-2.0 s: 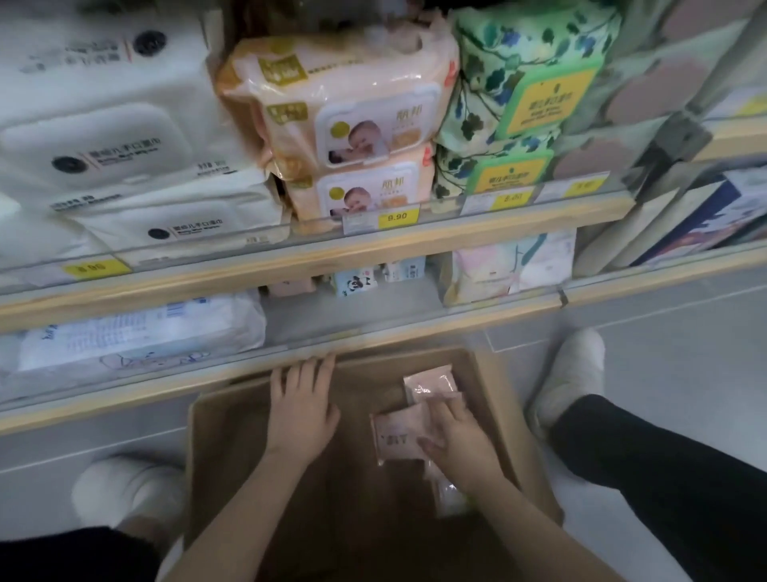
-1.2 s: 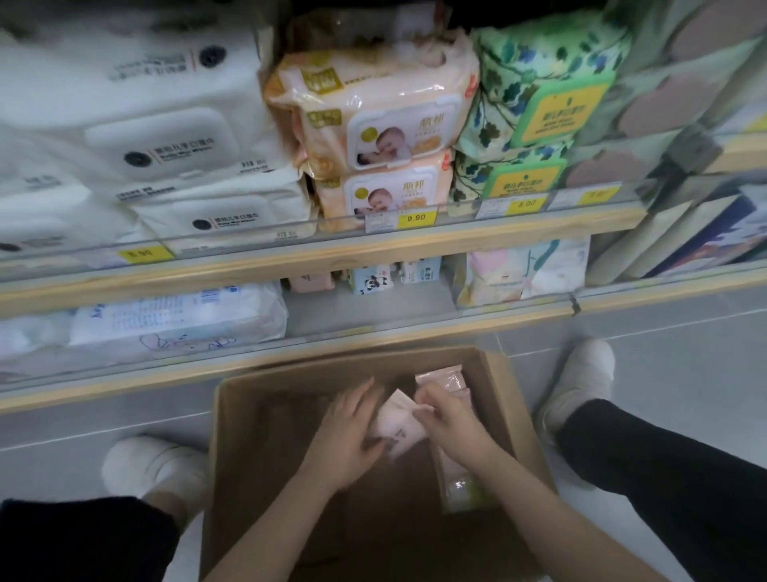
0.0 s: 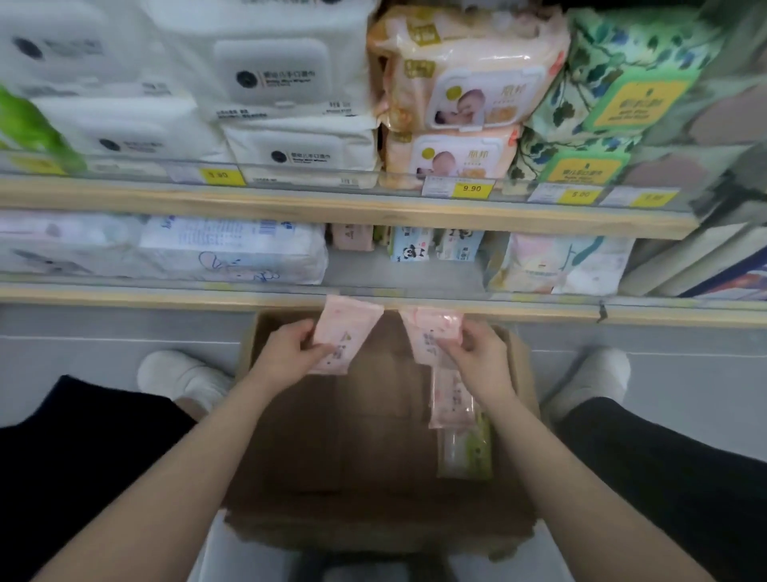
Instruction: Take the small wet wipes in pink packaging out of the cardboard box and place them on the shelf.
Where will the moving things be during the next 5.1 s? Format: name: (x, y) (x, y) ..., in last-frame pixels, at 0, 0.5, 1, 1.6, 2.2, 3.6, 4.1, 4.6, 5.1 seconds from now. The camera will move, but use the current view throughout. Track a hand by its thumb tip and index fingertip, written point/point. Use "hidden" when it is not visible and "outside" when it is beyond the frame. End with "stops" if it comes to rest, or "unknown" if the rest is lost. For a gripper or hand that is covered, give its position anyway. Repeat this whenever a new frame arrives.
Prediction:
small pink wipes pack: (344, 334) (271, 257) (289, 273) (348, 267) (351, 248) (343, 257) stops
small pink wipes pack: (431, 336) (361, 249) (348, 243) (337, 230) hidden hidden hidden hidden hidden
small pink wipes pack: (453, 398) (453, 398) (453, 398) (453, 398) (453, 398) (461, 391) (365, 376) (354, 386) (318, 341)
small pink wipes pack: hidden hidden hidden hidden hidden hidden (462, 357) (442, 369) (415, 350)
left hand: (331, 348)/(329, 338) (256, 280)/(253, 263) (274, 289)/(275, 272) (328, 285)/(327, 266) (298, 317)/(296, 309) (449, 395)/(438, 391) (353, 383)/(347, 377) (342, 391)/(337, 384) (303, 347)/(298, 339)
right hand: (440, 339)/(442, 327) (369, 248)/(369, 247) (361, 249)/(360, 237) (355, 283)/(352, 268) (358, 255)/(365, 244) (508, 369)/(514, 350) (438, 383)/(451, 355) (453, 380)/(468, 366) (425, 358)/(431, 345)

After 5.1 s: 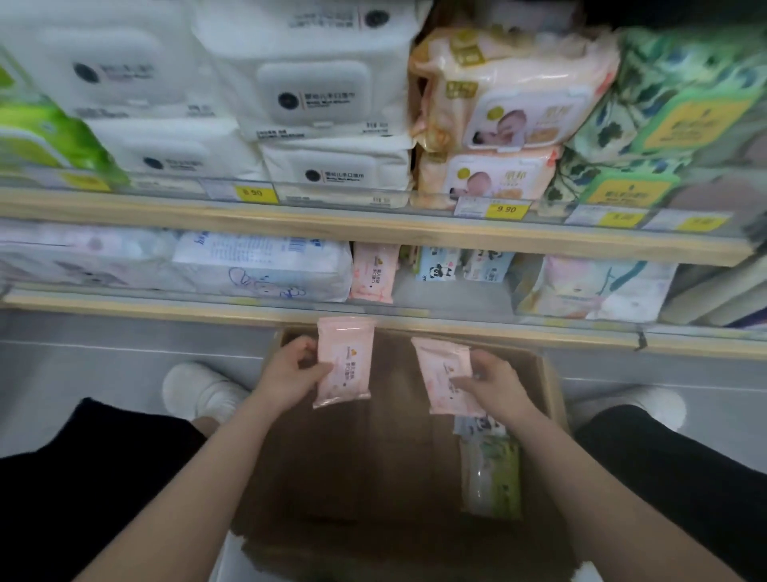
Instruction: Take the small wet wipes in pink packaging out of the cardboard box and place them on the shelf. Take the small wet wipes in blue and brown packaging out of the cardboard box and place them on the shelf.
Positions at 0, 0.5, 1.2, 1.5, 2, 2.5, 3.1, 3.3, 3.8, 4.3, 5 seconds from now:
small pink wipes pack: (344, 360) (301, 327) (314, 323) (368, 312) (384, 274) (377, 276) stops
small pink wipes pack: (446, 376) (379, 273) (367, 260) (367, 260) hidden hidden hidden hidden hidden hidden hidden
blue panda wipes pack: (479, 425) (479, 425) (479, 425) (479, 425) (479, 425) (479, 425) (479, 425) (479, 425) (477, 405) (474, 405) (371, 403)
left hand: (329, 366)/(325, 357) (286, 334)/(282, 327) (299, 328)/(297, 322) (351, 317)/(349, 309) (321, 355)/(314, 319) (322, 360)/(313, 324) (474, 405)/(479, 378) (474, 420)/(471, 398) (480, 415)/(456, 395) (482, 417)/(462, 410) (377, 417)/(367, 400)
right hand: (453, 383)/(460, 369) (394, 279)/(401, 271) (385, 288)/(404, 261) (382, 325)/(381, 316) (394, 281)/(395, 282) (412, 287)/(423, 266) (557, 407)/(554, 397) (548, 411)/(546, 399) (545, 412)/(544, 403) (546, 412)/(544, 403) (464, 415)/(480, 395)

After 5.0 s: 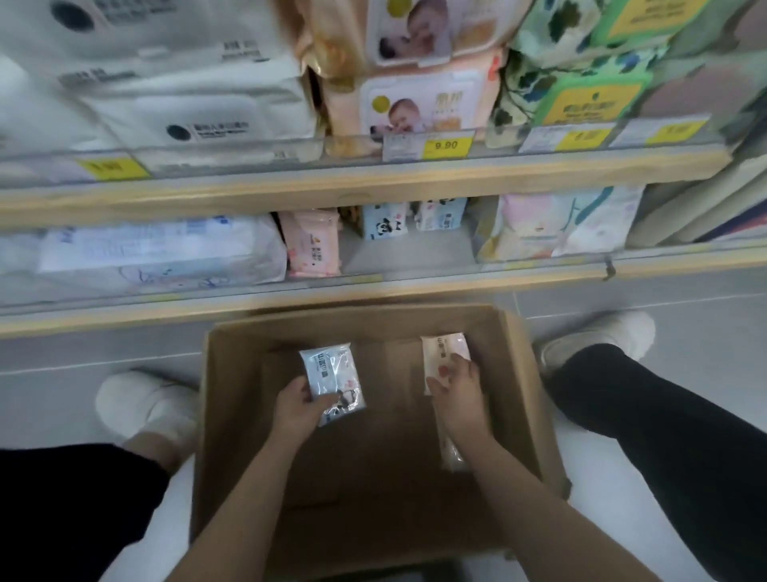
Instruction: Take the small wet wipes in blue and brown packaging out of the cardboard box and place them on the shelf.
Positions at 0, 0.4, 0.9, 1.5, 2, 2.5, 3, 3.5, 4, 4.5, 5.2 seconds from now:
blue panda wipes pack: (333, 382) (346, 380) (348, 362) (278, 304) (286, 307) (347, 309) (376, 244) (381, 233) stops
green dinosaur wipes pack: (453, 450) (453, 450) (453, 450) (453, 450) (453, 450) (453, 450) (453, 450) (453, 450) (453, 450) (453, 450) (460, 429)
beige bear wipes pack: (445, 358) (440, 357) (435, 344) (377, 227) (375, 223) (368, 234) hidden hidden hidden hidden hidden
left hand: (338, 399)/(326, 383) (348, 396)/(338, 379) (348, 384)/(339, 360) (276, 323)/(261, 301) (284, 328)/(271, 304) (345, 335)/(335, 308) (313, 326)/(305, 296) (316, 340)/(311, 306) (328, 327)/(321, 299) (450, 395)/(451, 370) (450, 427)/(440, 399)
right hand: (431, 380)/(447, 355) (437, 371)/(460, 339) (424, 368)/(452, 321) (352, 251)/(395, 221) (364, 241)/(402, 213) (370, 315)/(366, 303) (394, 251)/(392, 250) (394, 234)/(396, 237) (441, 260)/(442, 245) (511, 373)/(516, 346) (509, 370)/(516, 345)

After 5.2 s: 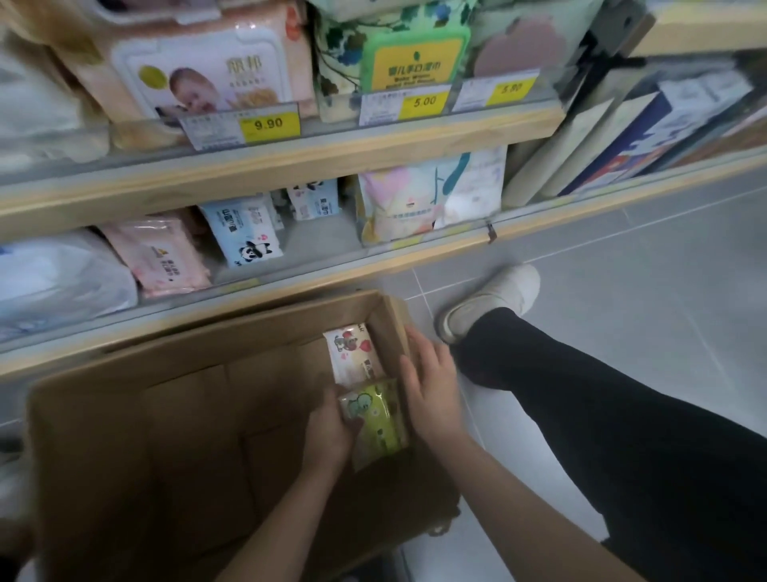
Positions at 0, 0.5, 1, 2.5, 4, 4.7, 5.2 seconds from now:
green dinosaur wipes pack: (373, 420) (242, 436) (256, 434) (137, 360) (240, 245) stops
beige bear wipes pack: hidden (357, 409) (357, 400) (236, 226) hidden hidden hidden
left hand: (361, 421)/(348, 396) (234, 442)/(218, 417) (249, 436)/(237, 411) (131, 366)/(100, 341) (188, 387)/(181, 335) (208, 354)/(204, 319) (348, 415)/(349, 394)
right hand: (401, 356)/(406, 328) (349, 414)/(364, 377) (356, 416)/(362, 377) (236, 251)/(271, 197) (273, 237)/(266, 231) (337, 273)/(328, 249) (406, 360)/(405, 323)

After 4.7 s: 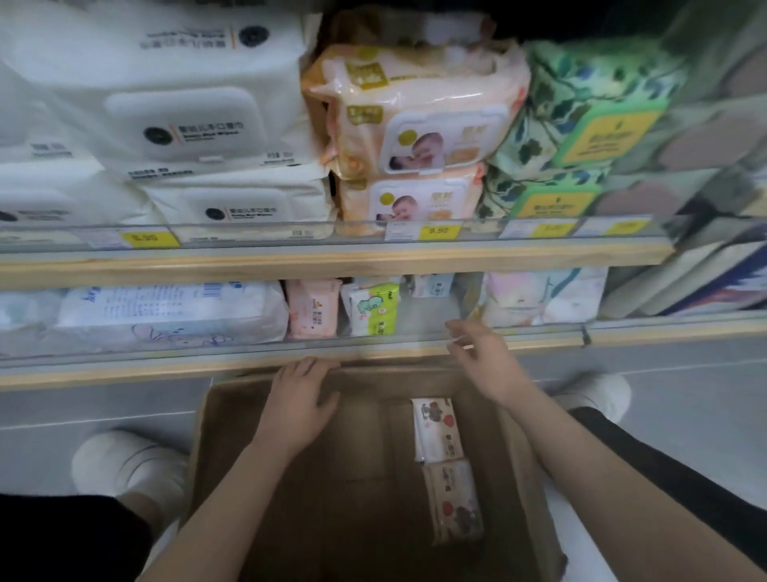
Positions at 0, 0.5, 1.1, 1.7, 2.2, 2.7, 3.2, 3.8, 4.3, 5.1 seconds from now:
beige bear wipes pack: (437, 430) (437, 430) (437, 430) (437, 430) (432, 423) (426, 411) (432, 333) (430, 287) (427, 293) hidden
beige bear wipes pack: (453, 500) (453, 500) (459, 505) (359, 454) (341, 454) (354, 440) (343, 383) (344, 369) (364, 363) (431, 298)
left hand: (337, 392)/(338, 363) (434, 483)/(435, 463) (444, 483)/(442, 471) (344, 450)/(343, 434) (326, 452)/(328, 436) (343, 439)/(345, 421) (329, 374)/(331, 357) (329, 348)/(329, 335) (349, 347)/(350, 333) (346, 402)/(345, 359)
right hand: (452, 346)/(446, 325) (503, 439)/(503, 404) (499, 440)/(499, 408) (457, 434)/(457, 402) (419, 440)/(443, 412) (419, 440)/(439, 393) (408, 371)/(440, 322) (420, 303)/(448, 287) (417, 322)/(442, 295) (410, 312)/(444, 295)

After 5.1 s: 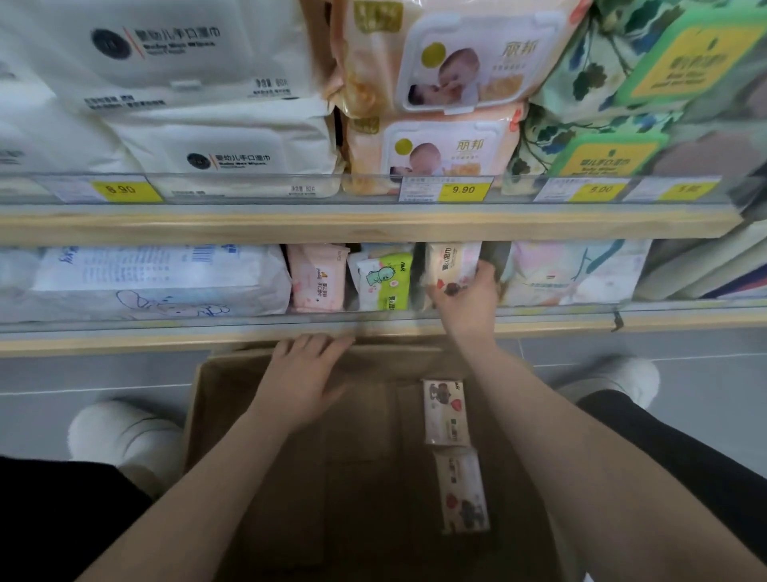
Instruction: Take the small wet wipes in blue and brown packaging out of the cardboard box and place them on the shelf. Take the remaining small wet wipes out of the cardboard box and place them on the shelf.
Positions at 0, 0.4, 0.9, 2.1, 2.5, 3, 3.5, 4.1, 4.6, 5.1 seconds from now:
beige bear wipes pack: (461, 491) (461, 491) (461, 491) (465, 487) (378, 433) (346, 429) (352, 417) (361, 405) (355, 333) (345, 333)
beige bear wipes pack: (446, 413) (446, 413) (446, 413) (446, 413) (446, 413) (441, 407) (440, 404) (452, 372) (462, 284) (454, 268)
left hand: (352, 382)/(352, 335) (347, 392)/(347, 343) (411, 373)/(413, 340) (451, 482)/(452, 456) (363, 436)/(364, 406) (333, 429)/(332, 399) (339, 416)/(342, 388) (344, 403)/(355, 370) (339, 327)/(337, 293) (328, 333)/(323, 300)
right hand: (426, 286)/(465, 268) (430, 282)/(471, 267) (516, 351)/(526, 331) (534, 430)/(526, 407) (517, 413)/(522, 383) (435, 421)/(451, 389) (429, 418)/(444, 388) (440, 410)/(474, 347) (442, 309)/(474, 290) (434, 285)/(460, 270)

